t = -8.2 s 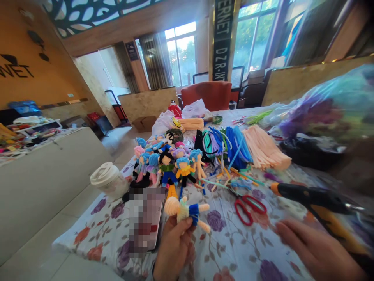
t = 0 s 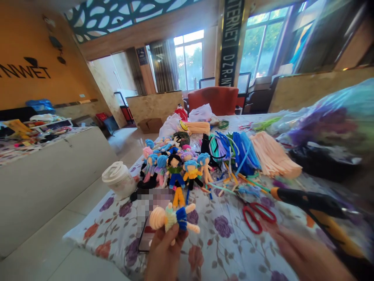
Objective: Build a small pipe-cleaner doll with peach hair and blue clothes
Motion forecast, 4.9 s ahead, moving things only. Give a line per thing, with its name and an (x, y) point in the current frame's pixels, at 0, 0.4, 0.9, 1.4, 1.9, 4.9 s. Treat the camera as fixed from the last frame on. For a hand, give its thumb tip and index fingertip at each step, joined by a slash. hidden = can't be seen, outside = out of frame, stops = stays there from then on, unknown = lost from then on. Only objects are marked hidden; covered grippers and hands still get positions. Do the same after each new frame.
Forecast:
pipe-cleaner doll with peach head and blue skirt: (174, 219) (172, 224) (193, 220) (204, 224) (207, 226) (199, 226)
short blue pipe-cleaner piece: (210, 195) (210, 195) (238, 224) (226, 232) hidden hidden
left hand: (176, 224)/(171, 218) (177, 228)/(172, 227) (199, 225)/(193, 224) (210, 230)/(206, 231) (215, 230)/(208, 222) (206, 236)/(200, 230)
right hand: (257, 225)/(258, 240) (213, 195)/(213, 198) (244, 228)/(238, 226) (235, 234)/(232, 240) (233, 231)/(229, 240) (228, 254)/(221, 244)

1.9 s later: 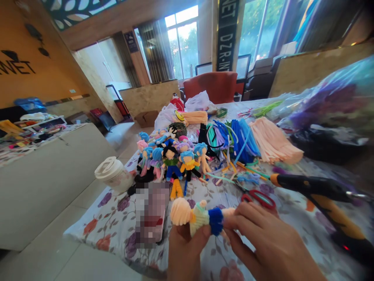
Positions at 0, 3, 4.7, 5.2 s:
pipe-cleaner doll with peach head and blue skirt: (203, 219) (195, 221) stops
left hand: (211, 223)/(205, 214) (202, 228)/(196, 223) (200, 230)/(198, 219) (204, 227)/(200, 228)
right hand: (230, 224)/(226, 232) (224, 246)/(217, 238) (224, 243)/(211, 241) unknown

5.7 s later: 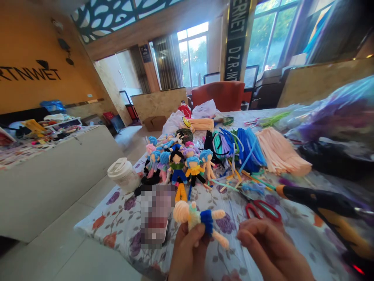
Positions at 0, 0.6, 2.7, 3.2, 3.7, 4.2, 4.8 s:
pipe-cleaner doll with peach head and blue skirt: (198, 219) (192, 212) (217, 228) stops
left hand: (203, 224)/(198, 224) (194, 214)/(192, 216) outside outside unknown
right hand: (242, 234)/(242, 239) (247, 220)/(240, 228) outside outside outside outside outside

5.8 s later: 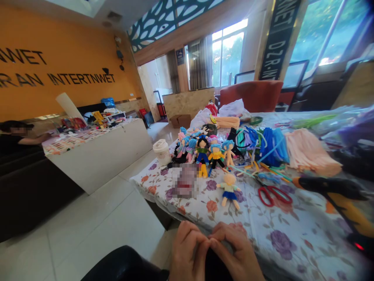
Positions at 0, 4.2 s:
left hand: (204, 238)/(210, 251) (220, 178)/(219, 175)
right hand: (208, 238)/(212, 251) (243, 177)/(243, 175)

